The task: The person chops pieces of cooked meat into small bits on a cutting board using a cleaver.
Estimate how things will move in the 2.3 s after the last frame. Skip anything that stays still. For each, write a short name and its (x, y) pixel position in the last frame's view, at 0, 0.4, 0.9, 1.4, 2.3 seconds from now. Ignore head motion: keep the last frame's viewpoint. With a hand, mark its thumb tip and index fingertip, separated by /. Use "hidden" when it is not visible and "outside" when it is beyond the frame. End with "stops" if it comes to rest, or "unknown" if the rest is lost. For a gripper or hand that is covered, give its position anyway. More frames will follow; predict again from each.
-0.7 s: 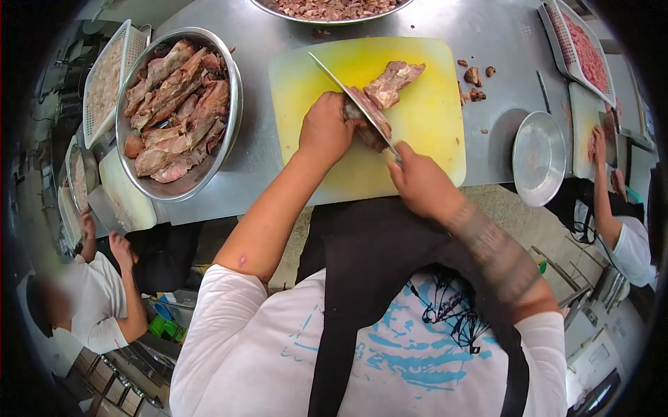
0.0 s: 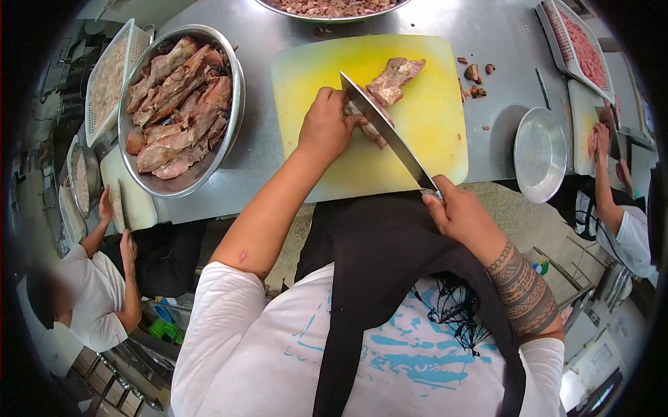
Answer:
large steel knife: (388, 133) (350, 97) (380, 135) (355, 109) (374, 104)
left hand: (364, 119)/(346, 97) (357, 115)/(347, 96) (350, 110)/(338, 97) (350, 114)/(343, 102) (350, 121)/(340, 97)
right hand: (427, 197)/(436, 191) (385, 155)/(394, 151) (413, 201)/(424, 197) (390, 165)/(400, 161) (409, 172)/(416, 168)

